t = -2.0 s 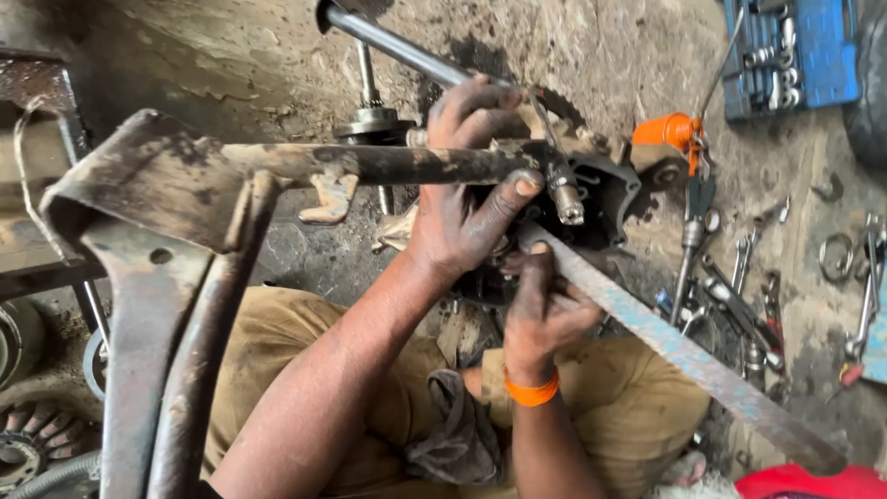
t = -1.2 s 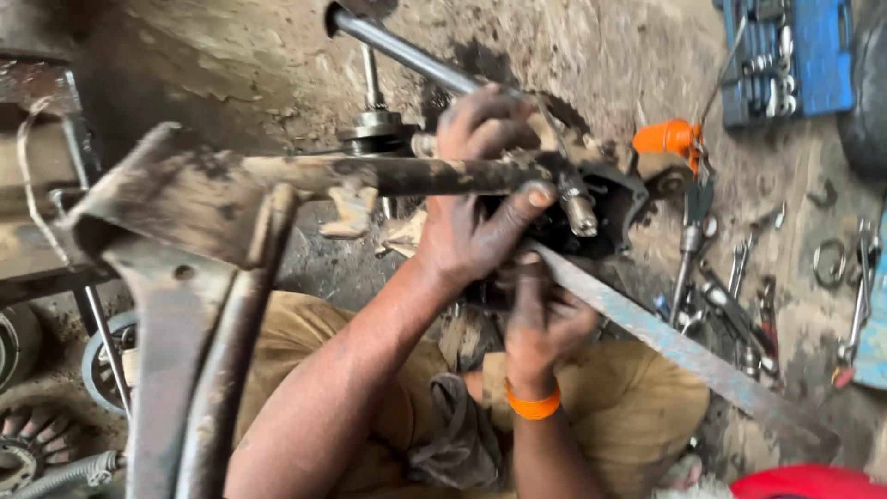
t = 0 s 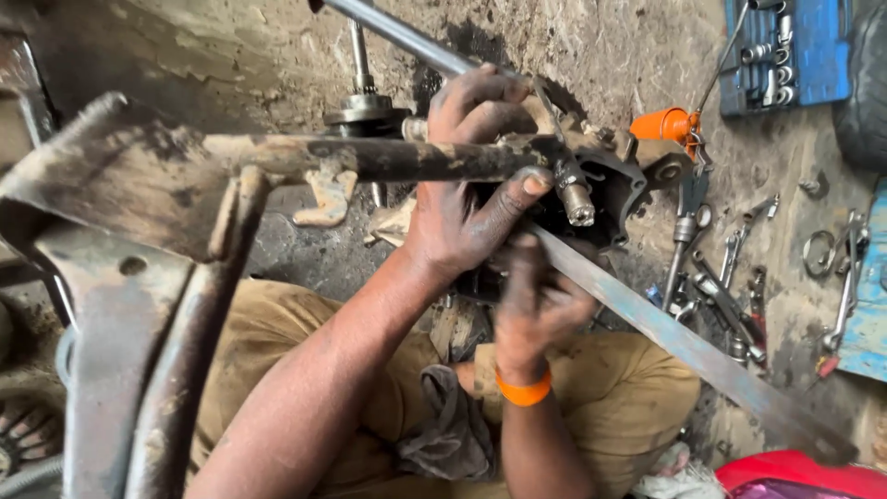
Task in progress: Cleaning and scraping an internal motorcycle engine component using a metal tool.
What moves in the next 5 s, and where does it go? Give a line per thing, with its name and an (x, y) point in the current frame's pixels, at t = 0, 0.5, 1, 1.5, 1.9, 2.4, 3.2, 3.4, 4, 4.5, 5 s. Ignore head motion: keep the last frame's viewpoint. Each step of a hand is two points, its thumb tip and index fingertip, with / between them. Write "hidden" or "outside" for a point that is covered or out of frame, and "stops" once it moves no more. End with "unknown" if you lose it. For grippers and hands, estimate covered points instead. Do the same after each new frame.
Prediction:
engine crankcase with attached stand: (557, 205) (556, 206) (556, 209) (541, 222) (541, 225) (536, 225) (538, 231) (552, 236) (582, 256) (652, 286) (735, 263)
worn blue metal scraper blade: (685, 344) (681, 350) (697, 313) (643, 389) (605, 401) (556, 329) (419, 317) stops
left hand: (546, 186)/(522, 136) (544, 186)/(522, 140) (557, 190)/(529, 133) (541, 187)/(523, 124) (537, 183)/(513, 118) (518, 171)/(498, 128) (522, 176)/(504, 123) (531, 191)/(517, 120) (536, 192)/(518, 111) (744, 375)/(616, 306) (650, 301)/(739, 120)
right hand: (527, 241)/(537, 236) (522, 250)/(529, 237) (558, 254)/(577, 245) (526, 333)/(530, 337) (507, 321)/(508, 319) (454, 299)/(454, 293) (538, 329)/(558, 302) (541, 314)/(582, 259) (520, 298)/(573, 269) (587, 312)/(638, 318) (678, 277)/(716, 288)

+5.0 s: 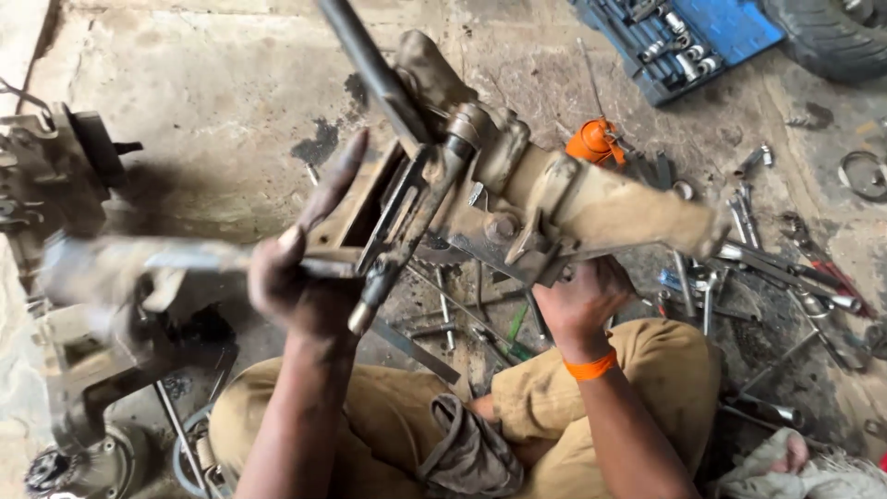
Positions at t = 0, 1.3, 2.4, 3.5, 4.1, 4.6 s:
engine crankcase with attached stand: (499, 208) (430, 221) (433, 263) (406, 263) stops
worn blue metal scraper blade: (413, 352) hidden hidden (613, 258) (500, 255) (483, 252)
left hand: (285, 228)/(354, 139) (287, 167)/(309, 165) (315, 189)/(331, 198) (217, 188)/(278, 194) (227, 183)/(281, 189) (223, 180)/(158, 197)
right hand: (546, 239)/(582, 236) (481, 294)/(474, 287) (421, 357)/(418, 350) (582, 315)/(582, 312) (440, 238)/(444, 231) (431, 242)/(435, 241)

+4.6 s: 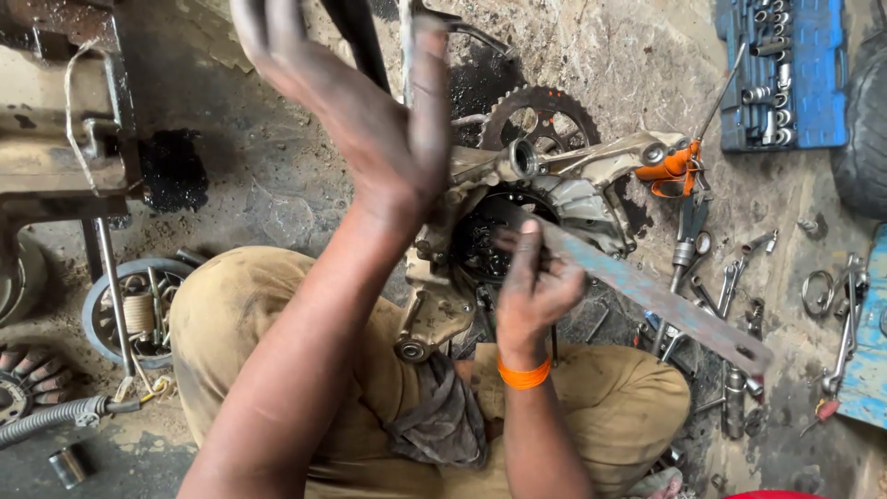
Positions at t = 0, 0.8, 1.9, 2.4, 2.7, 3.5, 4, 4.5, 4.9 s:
worn blue metal scraper blade: (640, 288) (683, 262) (602, 243) (677, 252) (680, 249) (581, 247) (685, 249) (675, 223) (648, 172)
left hand: (411, 20)/outside (511, 4)/(535, 54) (548, 162)/(558, 157) (541, 151)/(554, 150) (541, 143)/(540, 145) (539, 138)/(530, 120) (540, 154)/(532, 139) (541, 160)/(525, 128) (528, 142)/(529, 132)
right hand: (543, 227)/(542, 225) (549, 227)/(548, 240) (540, 223)/(538, 223) (544, 219)/(543, 223) (545, 225)/(541, 240) (535, 226)/(536, 222) (554, 218)/(557, 228) (537, 217)/(547, 208) (531, 209)/(536, 204)

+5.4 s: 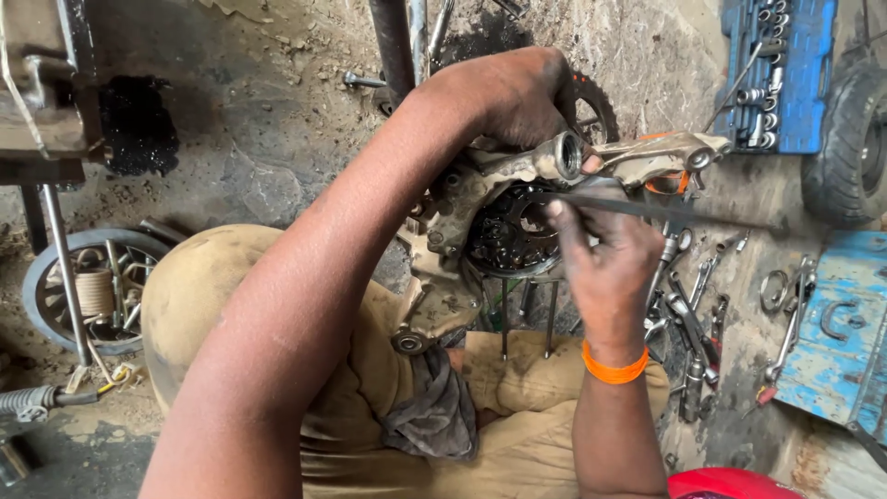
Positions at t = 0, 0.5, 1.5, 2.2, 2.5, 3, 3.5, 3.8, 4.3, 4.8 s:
worn blue metal scraper blade: (672, 215) (684, 199) (673, 221) (625, 249) (695, 351) (675, 341) (639, 345) (658, 344) (651, 372) (648, 341)
left hand: (551, 142)/(544, 98) (551, 148)/(540, 99) (550, 135)/(542, 108) (577, 159)/(544, 113) (561, 148)/(549, 103) (561, 155)/(546, 102) (556, 161)/(547, 108) (556, 147)/(553, 100) (560, 150)/(545, 115) (574, 169)/(555, 124)
right hand: (543, 213)/(548, 207) (551, 214)/(554, 214) (555, 212)/(558, 212) (545, 227)/(550, 221) (585, 244)/(593, 240) (571, 242)/(589, 230) (558, 234)/(579, 231) (574, 237)/(588, 235) (576, 239)/(594, 235) (564, 232)/(585, 229)

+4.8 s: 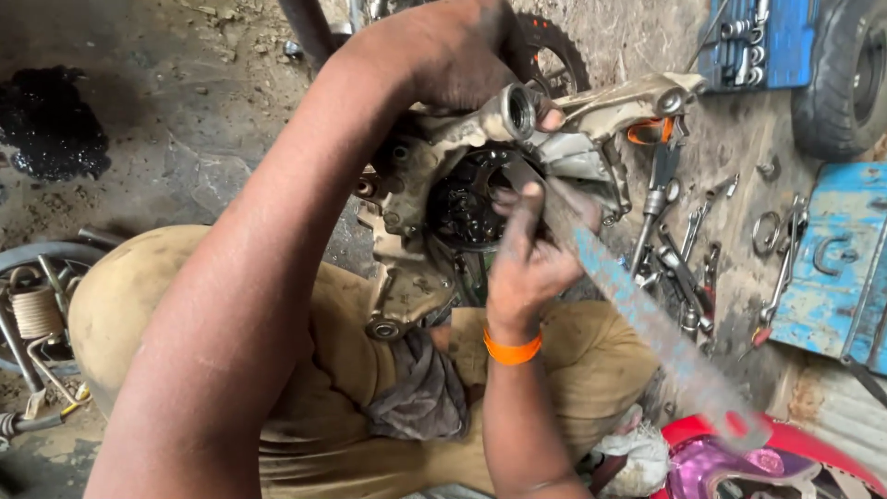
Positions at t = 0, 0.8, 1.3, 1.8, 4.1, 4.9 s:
worn blue metal scraper blade: (632, 302) (626, 329) (647, 269) (644, 209) (458, 166) (575, 305)
left hand: (542, 124)/(519, 75) (523, 94)/(523, 90) (542, 119)/(514, 83) (546, 121)/(520, 83) (390, 137)/(381, 103) unknown
right hand: (538, 194)/(559, 189) (540, 203)/(561, 200) (530, 183)/(528, 174) (482, 186)/(482, 185) (479, 259)/(484, 247) (536, 258)/(540, 248)

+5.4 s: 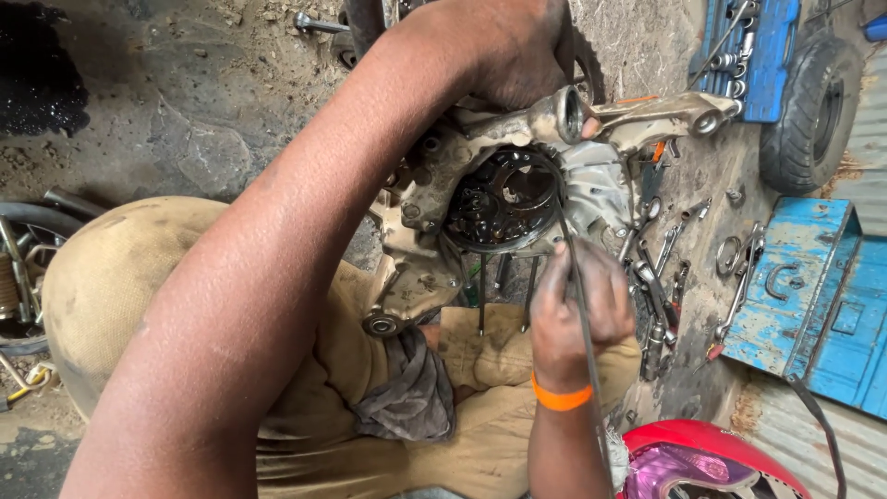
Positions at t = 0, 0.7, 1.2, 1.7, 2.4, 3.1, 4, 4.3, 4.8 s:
engine crankcase with attached stand: (504, 194) (496, 193) (504, 194) (502, 191) (500, 189) (497, 195) (488, 185) stops
worn blue metal scraper blade: (586, 340) (507, 322) (593, 288) (557, 376) (658, 314) (651, 308) (668, 254) (675, 221) (671, 217)
left hand: (569, 86)/(541, 31) (570, 115)/(536, 79) (572, 115)/(539, 78) (583, 133)/(552, 88) (582, 134)/(558, 95) (573, 116)/(543, 80) (571, 116)/(548, 94) (533, 89)/(536, 85) (563, 107)/(535, 80)
right hand: (560, 242)/(562, 237) (521, 210)/(528, 194) (564, 229)/(572, 223) (493, 304)/(496, 296) (581, 221)/(594, 219) (570, 214)/(579, 211) (540, 180)/(540, 178) (535, 177)/(538, 179) (521, 177)/(521, 172)

